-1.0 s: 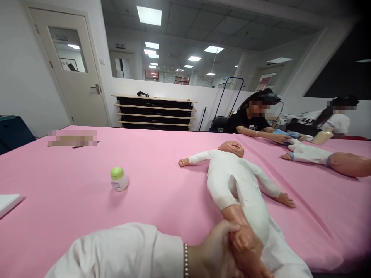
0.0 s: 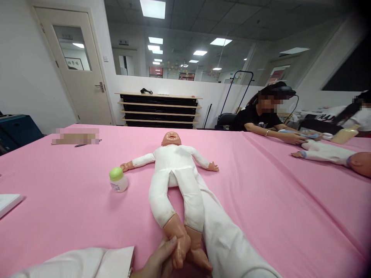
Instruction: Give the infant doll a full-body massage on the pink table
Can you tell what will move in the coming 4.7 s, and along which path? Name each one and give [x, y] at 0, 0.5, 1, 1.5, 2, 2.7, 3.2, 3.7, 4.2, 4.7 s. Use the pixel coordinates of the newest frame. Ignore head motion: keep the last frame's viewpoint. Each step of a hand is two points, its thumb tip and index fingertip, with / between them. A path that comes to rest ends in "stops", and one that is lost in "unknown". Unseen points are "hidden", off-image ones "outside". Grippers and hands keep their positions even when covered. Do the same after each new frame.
left hand: [177, 237]/[190, 249] [186, 240]/[178, 216] [153, 178]/[142, 168] [168, 131]/[164, 129] [175, 132]/[175, 133] [175, 138]/[172, 133] [171, 137]/[172, 133] [173, 137]/[172, 133] [174, 137]/[172, 133] [170, 137]/[172, 133]

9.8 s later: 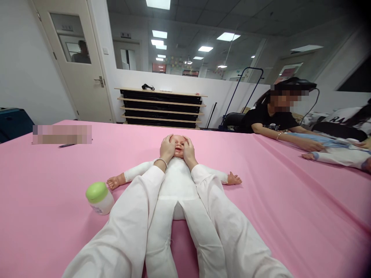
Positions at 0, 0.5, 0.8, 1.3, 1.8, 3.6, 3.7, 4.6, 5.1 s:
left hand: [172, 140]/[174, 134] [176, 139]/[174, 134] [171, 140]/[173, 134] [171, 139]/[172, 135] [179, 150]/[170, 137] [172, 147]/[168, 138] [174, 148]/[168, 138] [179, 153]/[169, 138] [179, 154]/[168, 138]
right hand: [185, 141]/[182, 137] [182, 139]/[182, 137] [186, 143]/[182, 137] [185, 141]/[181, 135] [177, 148]/[183, 138] unknown

